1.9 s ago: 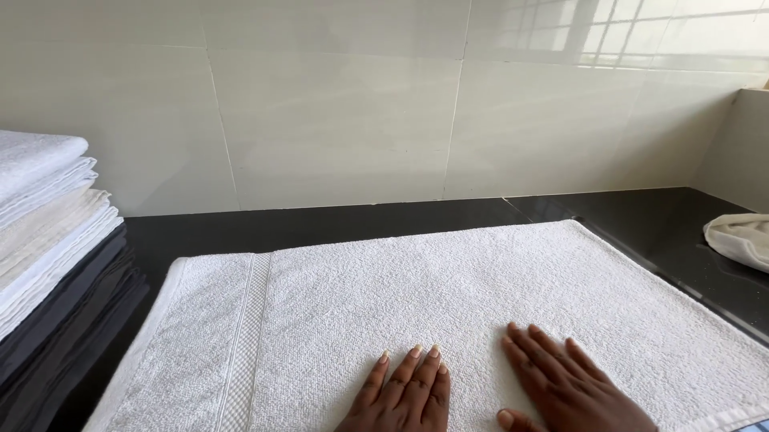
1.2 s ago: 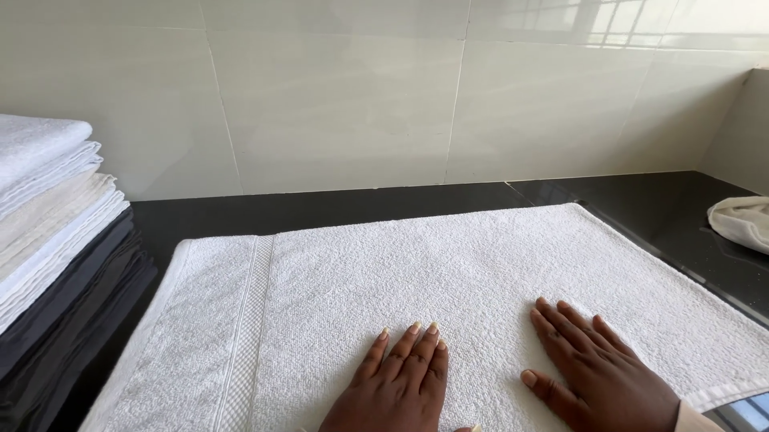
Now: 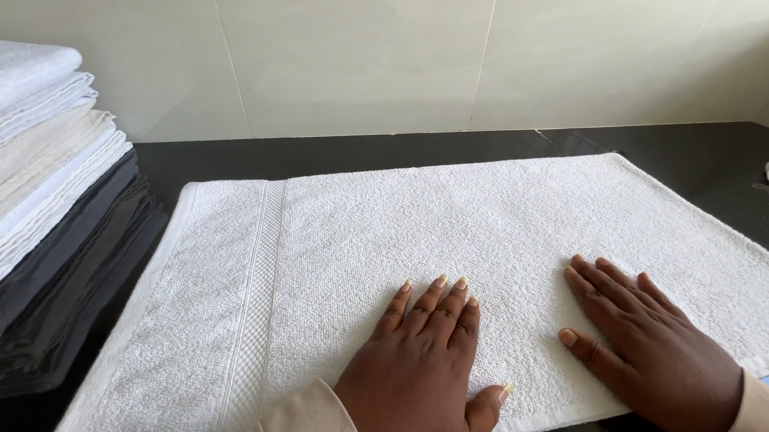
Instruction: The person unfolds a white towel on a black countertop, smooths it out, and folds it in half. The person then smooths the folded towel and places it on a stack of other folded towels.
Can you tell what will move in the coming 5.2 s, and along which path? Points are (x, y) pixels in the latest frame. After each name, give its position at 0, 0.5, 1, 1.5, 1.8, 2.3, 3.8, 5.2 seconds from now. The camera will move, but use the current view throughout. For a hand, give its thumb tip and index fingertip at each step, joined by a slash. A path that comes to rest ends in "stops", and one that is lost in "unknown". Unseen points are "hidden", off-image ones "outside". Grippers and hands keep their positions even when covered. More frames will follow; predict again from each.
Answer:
white terry towel with woven band: (440, 253) (439, 255) (441, 256) (440, 258) (438, 260) (443, 261) stops
left hand: (496, 390)/(464, 307) (496, 392)/(463, 308) (495, 395)/(464, 309) (499, 398)/(465, 310) (499, 398)/(465, 311) (509, 415)/(498, 322) outside/(400, 356) (306, 395)/(307, 303)

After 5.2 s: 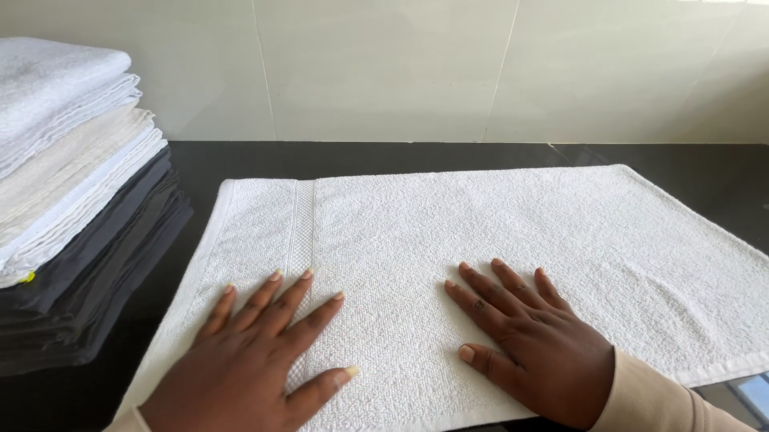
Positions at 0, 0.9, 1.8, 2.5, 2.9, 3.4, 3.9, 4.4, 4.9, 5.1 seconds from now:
left hand: (332, 376)/(336, 290) (219, 393)/(204, 322) (290, 314)/(277, 266) (289, 288)/(271, 229) (349, 277)/(353, 238) (282, 224)/(270, 199) (349, 219)/(348, 190) (290, 196)/(280, 174) (270, 185)/(248, 159) (293, 190)/(273, 151)
right hand: (464, 346)/(450, 281) (464, 342)/(449, 279) (458, 342)/(455, 281) (454, 361)/(451, 287) (460, 338)/(456, 289) (463, 347)/(460, 287) (459, 336)/(457, 285) (460, 339)/(459, 285) (454, 336)/(454, 284) (446, 344)/(447, 284)

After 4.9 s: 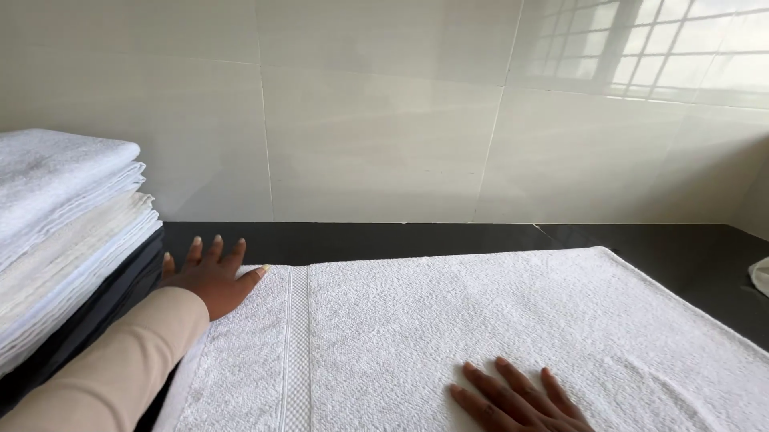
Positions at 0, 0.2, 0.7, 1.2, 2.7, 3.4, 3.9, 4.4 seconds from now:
white terry towel with woven band: (453, 344) (456, 349) (467, 368) (460, 354) stops
left hand: (265, 272)/(244, 244) (291, 281)/(271, 239) outside/(423, 407) outside/(417, 413) outside/(416, 420) outside/(404, 411) outside/(415, 424) outside/(417, 423)
right hand: outside/(459, 380) outside/(451, 380) outside/(439, 377) outside/(521, 357) (683, 417)/(684, 363) (592, 413)/(590, 356) (666, 423)/(673, 363) outside/(696, 387)

